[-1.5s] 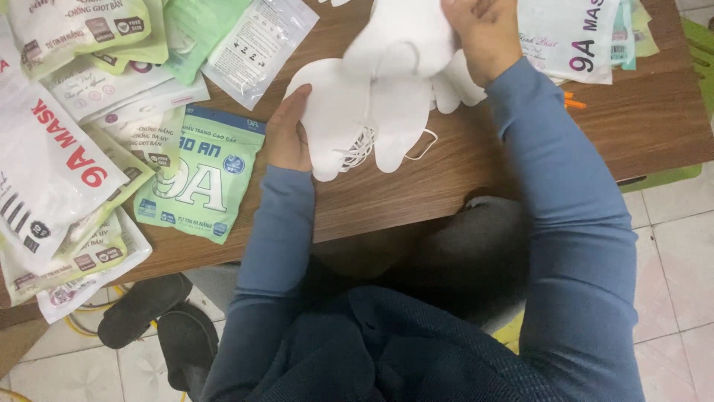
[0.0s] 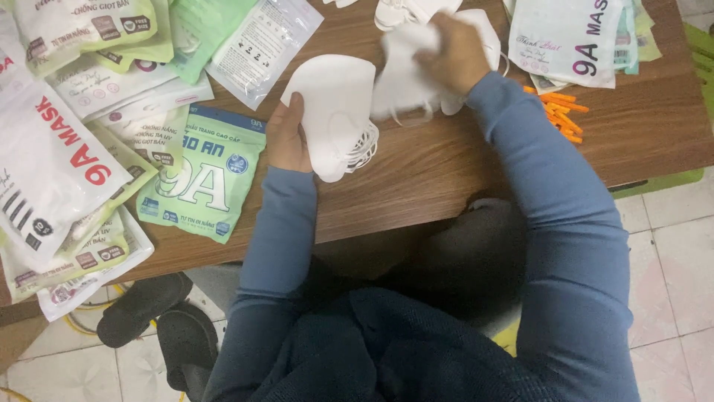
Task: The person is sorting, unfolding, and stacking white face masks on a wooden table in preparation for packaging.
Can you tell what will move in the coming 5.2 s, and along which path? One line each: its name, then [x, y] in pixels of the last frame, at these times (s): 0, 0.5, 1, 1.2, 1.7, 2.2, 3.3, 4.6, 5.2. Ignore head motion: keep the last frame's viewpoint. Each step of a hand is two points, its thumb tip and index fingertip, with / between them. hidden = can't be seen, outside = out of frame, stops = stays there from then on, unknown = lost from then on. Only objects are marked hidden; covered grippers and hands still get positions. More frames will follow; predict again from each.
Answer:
white folded face mask: [405, 73] [363, 110] [359, 126] hidden hidden hidden hidden hidden hidden
white folded face mask: [480, 39] [480, 39] [480, 39] [480, 39] [462, 52] [430, 92] [420, 46] hidden hidden
white folded face mask: hidden hidden hidden hidden hidden hidden [423, 107] [417, 92] [415, 67]
left hand: [299, 95]/[305, 79] [316, 99]/[329, 97] [327, 104]/[340, 110] [305, 96]/[317, 91] [301, 95]/[312, 85] [301, 95]/[313, 86] [308, 96]/[321, 89] [309, 101]/[274, 72] [320, 106]/[320, 92]
right hand: [422, 53]/[429, 34] [378, 97]/[381, 71] [358, 108]/[367, 87] [403, 54]/[411, 46] [452, 68]/[452, 58] [419, 78]/[426, 56] outside/[463, 10] [411, 91]/[434, 52] [438, 46]/[432, 23]

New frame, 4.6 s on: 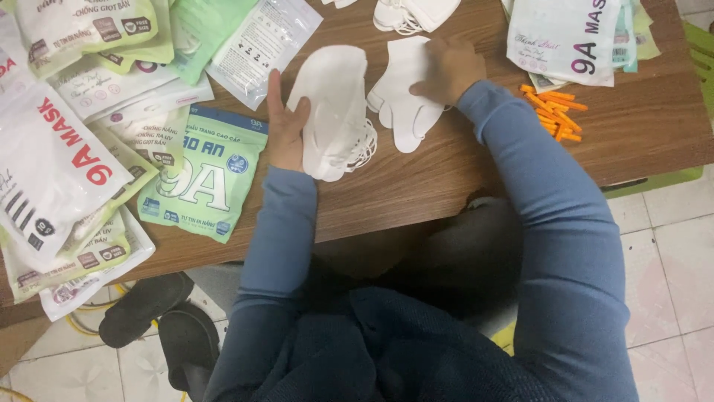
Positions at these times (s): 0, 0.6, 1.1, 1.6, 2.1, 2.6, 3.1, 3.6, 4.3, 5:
stack of white face masks: [332, 109] [338, 115] [340, 125] [341, 118] [342, 118] [339, 125] [342, 126] [341, 129] [266, 110] [310, 108]
white folded face mask: [415, 92] [413, 66] [360, 101] hidden hidden hidden hidden hidden hidden hidden
white folded face mask: hidden hidden [427, 62] [414, 77] [418, 74] [397, 61] [362, 129] [386, 67] hidden hidden
smaller stack of white face masks: hidden hidden hidden hidden hidden hidden hidden hidden [336, 120] [381, 76]
left hand: [308, 100]/[273, 72] [318, 106]/[319, 92] [305, 93]/[323, 91] [315, 98]/[320, 118] [315, 99]/[326, 101] [317, 99]/[327, 112] [317, 97]/[330, 103] [315, 99]/[325, 111] outside [288, 97]/[296, 79]
right hand: [409, 91]/[432, 51] [435, 45]/[429, 22] [379, 78]/[383, 73] [409, 61]/[423, 39] [431, 64]/[428, 48] [420, 31]/[411, 20] [367, 95]/[356, 88] [401, 36]/[393, 40] [364, 76]/[361, 67] [374, 89]/[378, 78]

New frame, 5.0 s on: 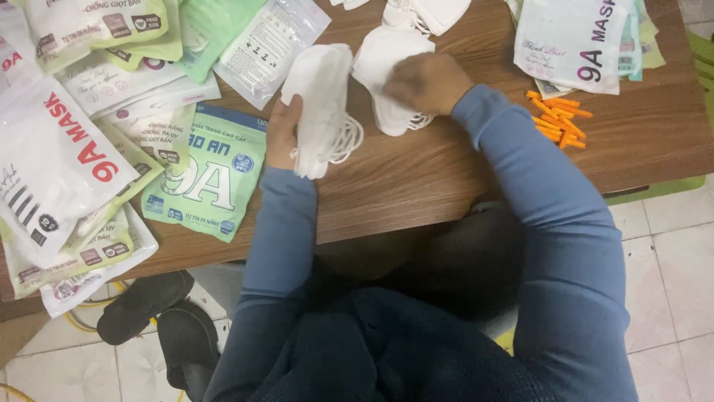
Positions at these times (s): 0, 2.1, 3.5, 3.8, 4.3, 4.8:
stack of white face masks: [319, 106] [337, 116] [333, 112] [340, 125] [347, 113] [352, 103]
smaller stack of white face masks: [390, 76] [420, 44] [412, 44] stops
left hand: [298, 95]/[306, 77] [318, 110]/[321, 95] [294, 97]/[307, 93] [315, 102]/[321, 99] [316, 94]/[327, 93] [317, 100]/[322, 88]
right hand: [384, 88]/[387, 78] outside [431, 38]/outside [364, 114]/[340, 100] [357, 127]/[360, 91] [360, 126]/[362, 90]

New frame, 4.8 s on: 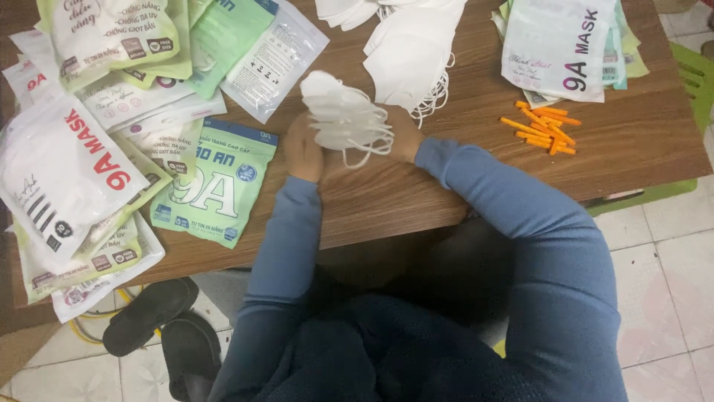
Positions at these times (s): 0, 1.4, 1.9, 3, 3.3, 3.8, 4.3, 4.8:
stack of white face masks: [344, 117] [340, 142] [347, 123] [330, 128] stops
left hand: [311, 115]/[317, 105] [347, 136]/[331, 116] [310, 101]/[285, 91] [303, 87]/[329, 84] [290, 92]/[337, 85] [305, 93]/[329, 85] [294, 95]/[331, 89] [295, 94]/[339, 93]
right hand: [352, 138]/[353, 105] [353, 160]/[363, 127] [373, 126]/[370, 104] [356, 130]/[349, 99] [355, 128]/[355, 82] [354, 123]/[350, 118] [355, 131]/[354, 76] [353, 126]/[350, 117]

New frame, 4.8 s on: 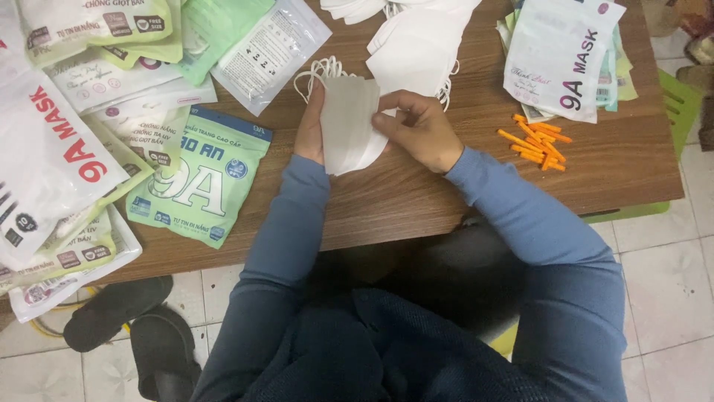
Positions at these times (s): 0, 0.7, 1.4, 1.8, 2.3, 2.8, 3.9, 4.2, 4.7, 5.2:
left hand: [315, 80]/[357, 82] [315, 82]/[355, 81] [327, 84]/[346, 76] [326, 83]/[346, 75] [325, 86]/[341, 79] [328, 84]/[345, 75] [327, 84]/[346, 76] [322, 82]/[350, 87] [340, 88]/[340, 74] [335, 86]/[342, 74]
right hand: [375, 119]/[371, 110] [379, 115]/[371, 104] [376, 117]/[372, 96] [378, 111]/[368, 96] [382, 111]/[375, 84] [377, 116]/[374, 97] [370, 127]/[370, 95] [383, 119]/[386, 71] [375, 113]/[369, 103] [380, 110]/[375, 74]

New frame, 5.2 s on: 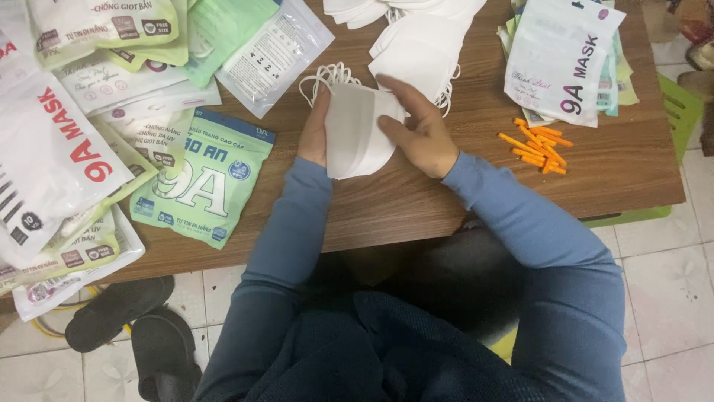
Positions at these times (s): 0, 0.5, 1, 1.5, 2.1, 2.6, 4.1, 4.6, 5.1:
stack of white face masks: [360, 127] [362, 128] [363, 103] [293, 67] [296, 75] [254, 137] [455, 63] [458, 66] [378, 205]
white 9A MASK pouch with purple lettering: [561, 60] [561, 60] [561, 60] [561, 60] [509, 55] [357, 161] [329, 143] [299, 121] [311, 112]
left hand: [337, 89]/[344, 78] [327, 87]/[345, 87] [313, 70]/[334, 48] [296, 89]/[308, 77] [295, 92]/[310, 74] [257, 159]/[254, 115] [415, 168]/[380, 110] [339, 154]/[341, 149] [325, 141]/[325, 127]
right hand: [381, 113]/[377, 78] [383, 120]/[382, 78] [392, 118]/[390, 92] [475, 95]/[488, 71] [484, 56]/[498, 9] [351, 80]/[335, 64] [466, 66]/[483, 50] [469, 71]/[477, 47] [406, 201]/[365, 194]

